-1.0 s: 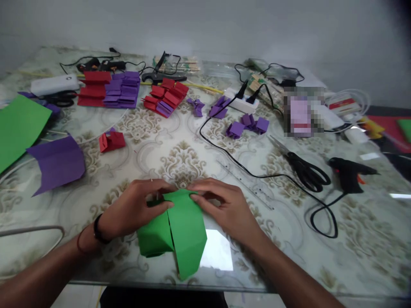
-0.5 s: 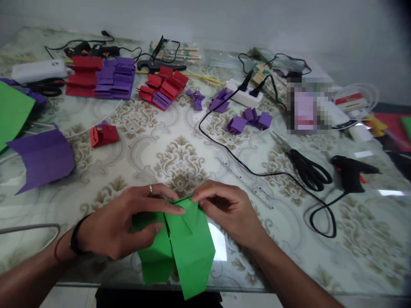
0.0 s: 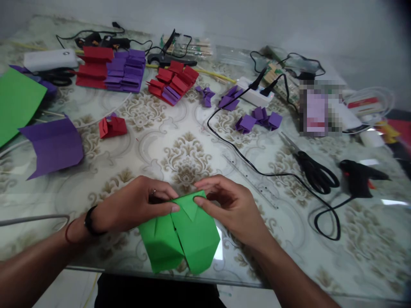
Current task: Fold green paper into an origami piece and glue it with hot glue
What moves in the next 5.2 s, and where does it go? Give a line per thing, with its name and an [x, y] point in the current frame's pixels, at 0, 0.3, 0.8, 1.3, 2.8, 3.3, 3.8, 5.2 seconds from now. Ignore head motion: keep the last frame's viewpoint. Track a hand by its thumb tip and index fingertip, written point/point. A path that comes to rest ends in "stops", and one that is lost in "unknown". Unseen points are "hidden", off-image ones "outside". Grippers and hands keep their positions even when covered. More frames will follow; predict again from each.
folded green paper: [180, 231] [179, 232] [179, 235] [181, 229] [177, 219] [176, 218] [177, 207] [174, 214]
left hand: [181, 209]/[182, 212] [183, 206]/[183, 212] [186, 209]/[175, 218] [189, 207]/[173, 217] [182, 198]/[183, 180] [188, 201]/[186, 174] [183, 196]/[177, 180] [182, 195]/[175, 172]
right hand: [192, 198]/[193, 187] [188, 199]/[195, 205] [186, 201]/[191, 209] [182, 208]/[189, 213] [199, 237]/[194, 233] [192, 215]/[195, 200] [194, 194]/[195, 198] [197, 186]/[199, 202]

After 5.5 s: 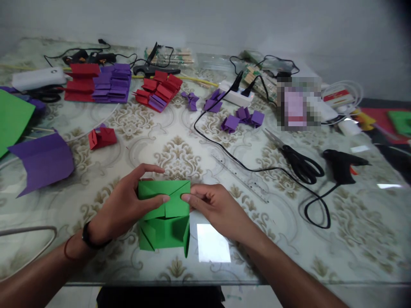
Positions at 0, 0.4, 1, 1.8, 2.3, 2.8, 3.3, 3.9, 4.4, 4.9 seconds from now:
folded green paper: [164, 215] [165, 206] [159, 194] [173, 197] [174, 196] [175, 195] [176, 195] [182, 189] [177, 199] [181, 197]
left hand: [169, 196]/[163, 173] [171, 192]/[161, 170] [161, 178]/[146, 158] [159, 182]/[168, 166] [166, 197]/[177, 189] [168, 203]/[182, 185] [171, 207]/[188, 186] [167, 194]/[184, 175] [164, 202]/[166, 203] [161, 215]/[169, 215]
right hand: [177, 196]/[195, 212] [176, 197]/[196, 210] [181, 194]/[184, 209] [188, 194]/[191, 187] [180, 218]/[176, 212] [181, 211]/[175, 201] [181, 233]/[175, 206] [190, 194]/[183, 186] [183, 213]/[177, 203] [193, 217]/[189, 200]

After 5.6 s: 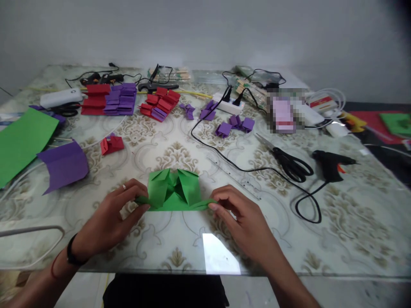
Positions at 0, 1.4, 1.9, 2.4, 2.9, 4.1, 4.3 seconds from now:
folded green paper: [174, 192] [176, 189] [175, 193] [174, 193] [179, 200] [175, 201] [175, 200]
left hand: [147, 204]/[147, 206] [171, 190]/[175, 176] [168, 191]/[174, 189] [163, 190]/[168, 193] [154, 211]/[167, 213] [165, 209]/[177, 185] [169, 209]/[178, 185]
right hand: [209, 201]/[210, 207] [179, 204]/[178, 187] [180, 197]/[175, 193] [185, 195]/[179, 194] [204, 202]/[198, 205] [182, 213]/[177, 192] [180, 212]/[176, 186]

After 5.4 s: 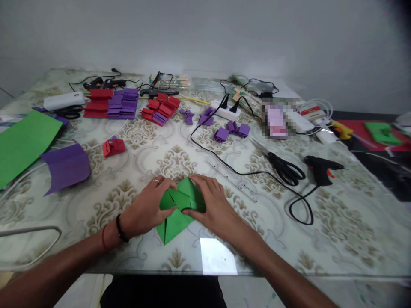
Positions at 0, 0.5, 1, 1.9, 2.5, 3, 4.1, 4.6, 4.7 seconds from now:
folded green paper: [178, 207] [179, 216] [179, 228] [176, 200] [174, 209] [174, 208] [173, 217] [170, 222] [172, 222]
left hand: [172, 204]/[176, 192] [173, 196]/[175, 186] [177, 204]/[174, 213] [170, 185]/[162, 190] [179, 200]/[176, 202] [178, 201]/[172, 201] [177, 203]/[167, 202] [178, 209]/[175, 190] [178, 209]/[175, 191]
right hand: [185, 209]/[187, 178] [179, 196]/[191, 200] [176, 202]/[182, 206] [189, 198]/[188, 188] [183, 194]/[187, 198] [181, 192]/[189, 199] [182, 192]/[182, 196] [179, 197]/[185, 201] [180, 196]/[185, 200]

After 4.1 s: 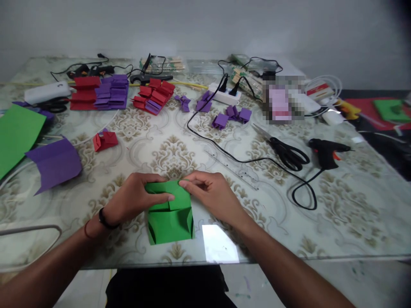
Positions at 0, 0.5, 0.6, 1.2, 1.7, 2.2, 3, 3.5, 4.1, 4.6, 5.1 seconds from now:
folded green paper: [170, 210] [167, 215] [169, 215] [174, 220] [174, 215] [173, 203] [176, 203] [174, 201] [173, 197] [163, 182] [168, 173]
left hand: [174, 196]/[164, 195] [175, 202]/[172, 182] [175, 202]/[172, 183] [171, 205]/[163, 209] [173, 199]/[163, 205] [171, 193]/[169, 190] [176, 198]/[170, 195] [174, 196]/[168, 191] [173, 192]/[166, 187] [165, 178]/[159, 172] [151, 166]/[156, 159]
right hand: [178, 184]/[179, 189] [175, 190]/[182, 193] [176, 189]/[182, 192] [169, 202]/[186, 206] [171, 195]/[183, 203] [176, 194]/[191, 200] [177, 186]/[185, 195] [182, 180]/[180, 189] [183, 181]/[182, 186] [195, 169]/[185, 161] [185, 180]/[191, 186]

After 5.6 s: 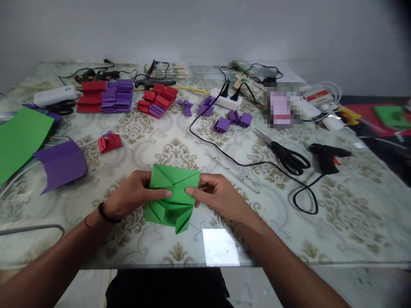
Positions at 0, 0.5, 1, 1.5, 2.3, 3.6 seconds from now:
folded green paper: [173, 198] [171, 196] [171, 197] [170, 200] [171, 207] [165, 185]
left hand: [176, 194]/[176, 191] [175, 189]/[175, 186] [177, 193]/[171, 168] [174, 187]/[173, 186] [177, 194]/[176, 194] [170, 180]/[167, 174]
right hand: [183, 194]/[189, 195] [180, 190]/[186, 194] [184, 180]/[196, 195] [183, 183]/[198, 196] [178, 187]/[194, 198] [177, 197]/[179, 198]

